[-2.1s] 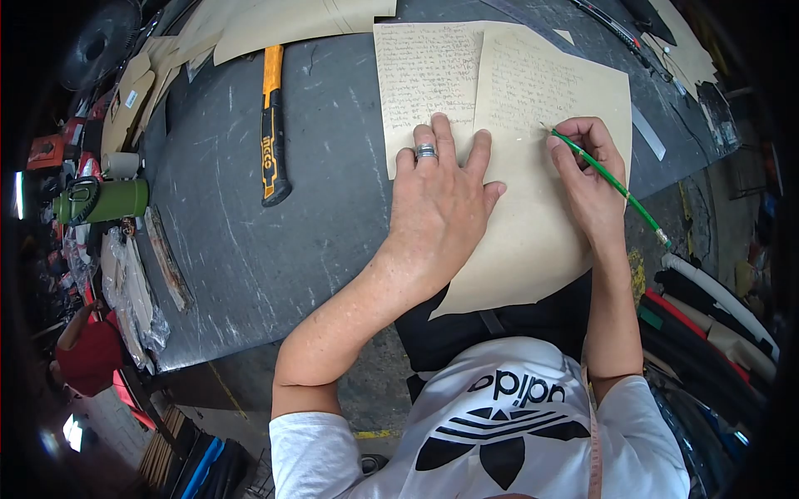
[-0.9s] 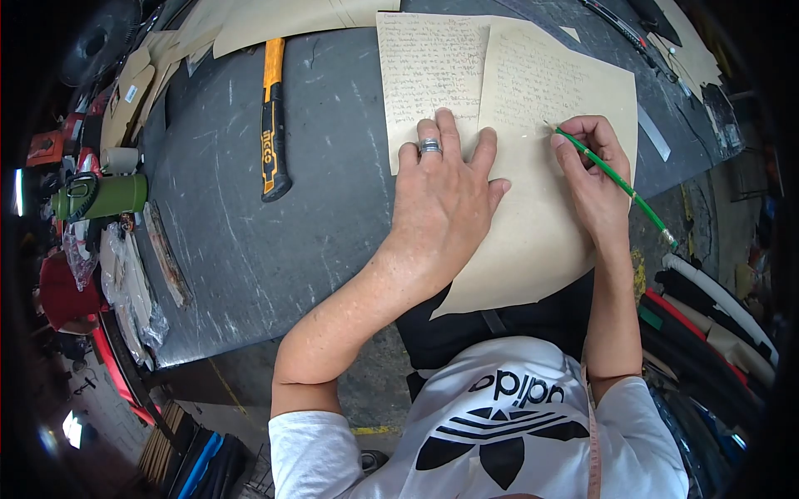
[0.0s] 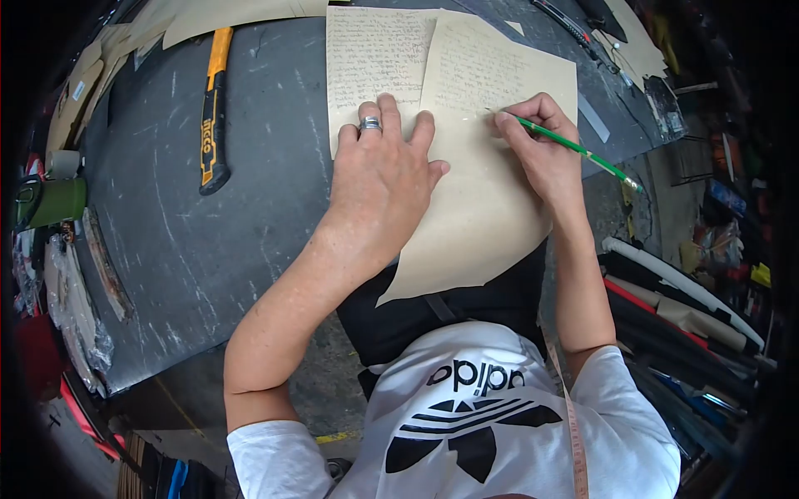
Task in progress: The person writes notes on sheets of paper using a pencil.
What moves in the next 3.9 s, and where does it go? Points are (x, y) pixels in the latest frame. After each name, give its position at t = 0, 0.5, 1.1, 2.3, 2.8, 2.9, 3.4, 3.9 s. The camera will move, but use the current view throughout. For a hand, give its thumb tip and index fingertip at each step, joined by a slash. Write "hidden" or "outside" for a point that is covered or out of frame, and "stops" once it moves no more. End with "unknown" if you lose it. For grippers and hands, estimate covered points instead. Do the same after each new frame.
green pencil: (567, 143) (529, 118) (528, 123) (536, 123) (539, 131) (541, 125) (546, 125) (549, 133)
right hand: (495, 119)/(503, 114) (453, 107)/(465, 116) (449, 111)/(464, 120) (454, 111)/(473, 120) (458, 117)/(475, 126) (462, 112)/(478, 122) (463, 114)/(480, 124) (471, 116)/(488, 126)

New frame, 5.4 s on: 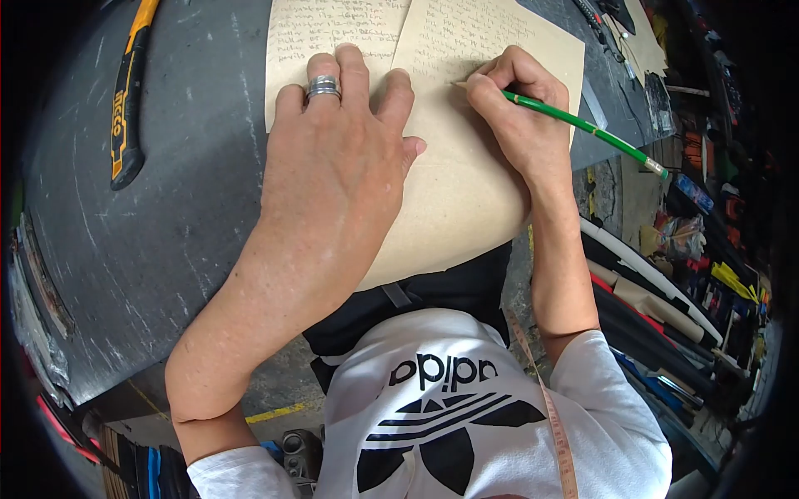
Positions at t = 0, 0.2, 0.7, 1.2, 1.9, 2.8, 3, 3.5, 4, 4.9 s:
green pencil: (564, 117) (573, 119) (575, 131) (576, 133) (579, 135) (599, 126) (599, 126) (600, 126) (600, 126) (607, 124)
right hand: (466, 85)/(488, 100) (468, 87)/(491, 103) (485, 91)/(502, 108) (483, 92)/(502, 109) (485, 96)/(507, 113) (542, 73)/(546, 91) (543, 72)/(544, 89) (540, 71)/(540, 89) (542, 69)/(540, 85) (560, 70)/(559, 87)

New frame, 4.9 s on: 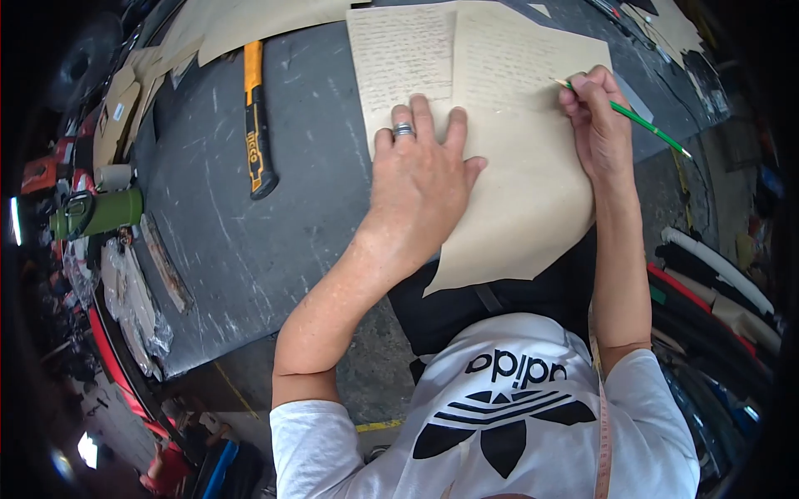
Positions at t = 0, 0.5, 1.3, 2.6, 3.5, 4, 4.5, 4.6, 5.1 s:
green pencil: (627, 112) (622, 110) (614, 110) (618, 108) (553, 137) (545, 163) (530, 151) stops
large curved tan paper sheet: (518, 140) (518, 140) (518, 140) (518, 140) (523, 148) (534, 154) (543, 147) (541, 155) (541, 155)
right hand: (574, 76)/(579, 92) (573, 79)/(579, 94) (561, 76)/(565, 77) (562, 75)/(564, 78) (490, 118)/(501, 76) (489, 144)/(515, 96) (488, 123)/(509, 86) stops

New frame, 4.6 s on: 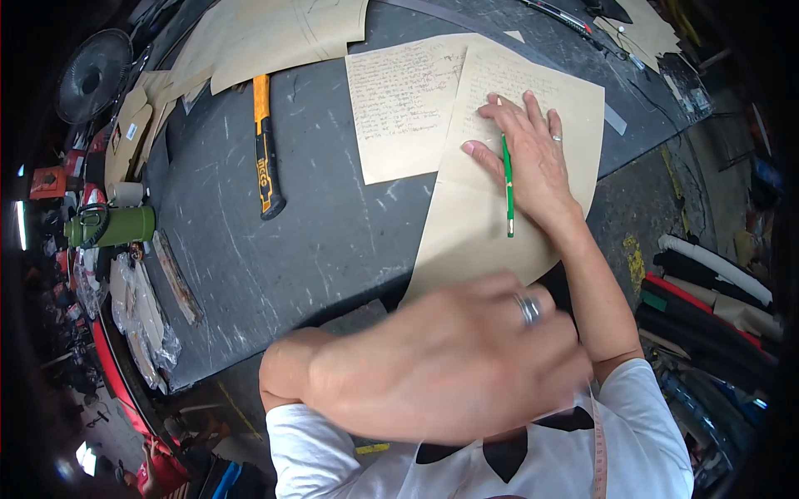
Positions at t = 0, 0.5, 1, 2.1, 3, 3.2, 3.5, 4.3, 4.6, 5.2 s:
large curved tan paper sheet: (516, 165) (516, 165) (516, 165) (510, 184) (506, 193) (509, 190) (510, 183) (506, 167) stops
left hand: (545, 372)/(549, 345) (544, 494)/(528, 495) (498, 462)/(524, 458) (416, 170)/(390, 142) (424, 181)/(383, 156) (433, 187)/(381, 157) (442, 190)/(376, 151) (441, 197)/(372, 152) (437, 195)/(376, 154) (439, 192)/(379, 149)

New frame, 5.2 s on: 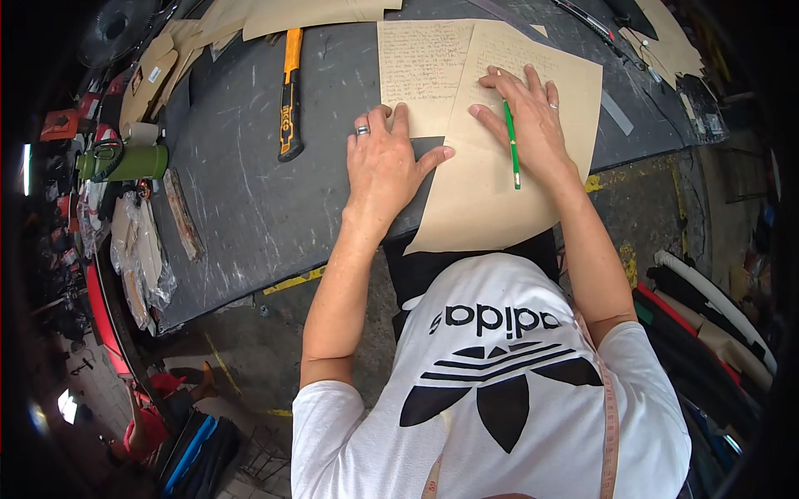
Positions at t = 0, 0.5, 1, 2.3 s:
green pencil: (511, 132) (512, 133) (512, 133) (583, 127)
right hand: (475, 110)/(487, 82) (477, 112)/(488, 84) (476, 111)/(488, 82) (554, 71)/(532, 63)

